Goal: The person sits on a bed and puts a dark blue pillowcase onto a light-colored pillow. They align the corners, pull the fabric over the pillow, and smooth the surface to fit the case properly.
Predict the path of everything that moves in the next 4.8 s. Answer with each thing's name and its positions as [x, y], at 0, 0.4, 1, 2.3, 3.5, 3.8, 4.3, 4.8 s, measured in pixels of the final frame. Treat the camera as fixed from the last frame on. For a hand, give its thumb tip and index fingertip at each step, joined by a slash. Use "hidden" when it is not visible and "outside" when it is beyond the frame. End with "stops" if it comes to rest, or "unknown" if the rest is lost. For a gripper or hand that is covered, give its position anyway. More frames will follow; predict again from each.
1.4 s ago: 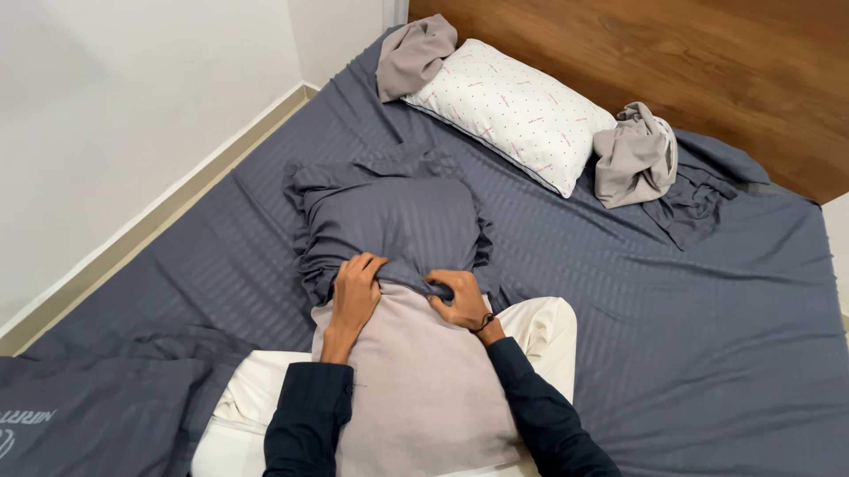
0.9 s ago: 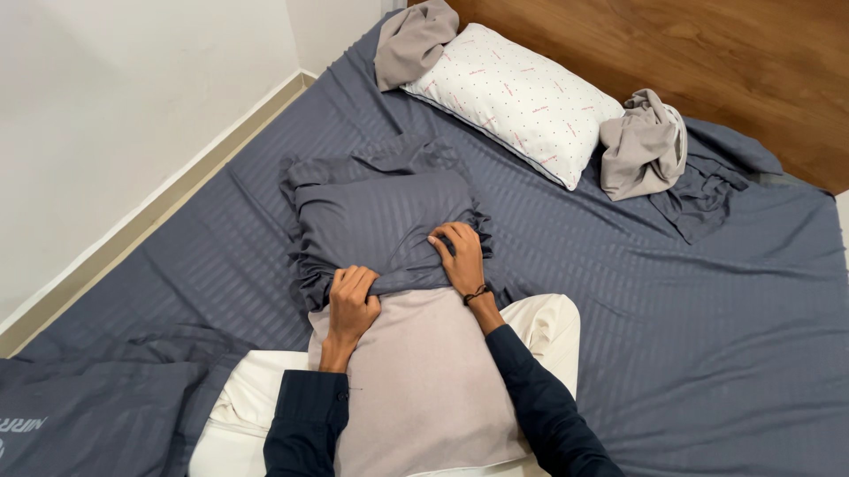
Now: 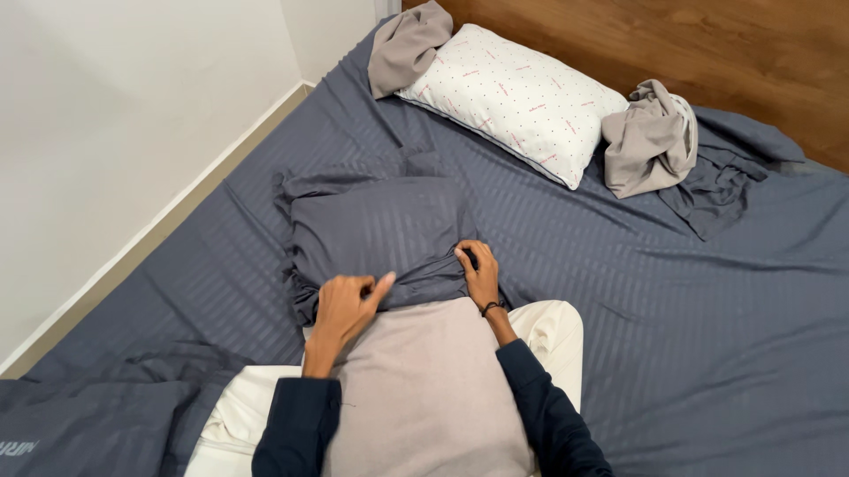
beige pillow: [414, 375] [412, 361] [423, 359] [415, 370] [402, 374] [398, 373] [399, 369] [405, 369]
left hand: [391, 283]/[370, 292] [449, 220]/[445, 212] [449, 237]/[446, 226] [371, 250]/[363, 244] [309, 265]/[313, 266] [318, 267]/[315, 261] [327, 270]/[329, 253] [328, 273]/[330, 259]
right hand: [457, 250]/[460, 248] [462, 254]/[459, 256] [459, 240]/[458, 237] [467, 241]/[467, 245] [413, 241]/[415, 236] [419, 255]/[418, 248] [448, 230]/[448, 217] [477, 233]/[474, 231]

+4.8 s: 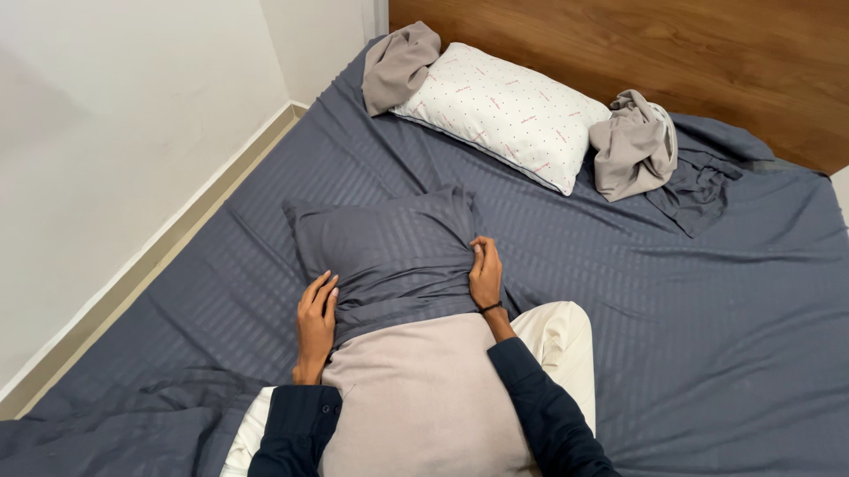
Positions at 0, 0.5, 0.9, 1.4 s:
left hand: [334, 292]/[335, 278] [329, 292]/[328, 293] [329, 293]/[328, 291] [393, 258]/[385, 245]
right hand: [479, 244]/[476, 242] [486, 254]/[482, 254] [483, 273]/[478, 264] [476, 283]/[461, 259]

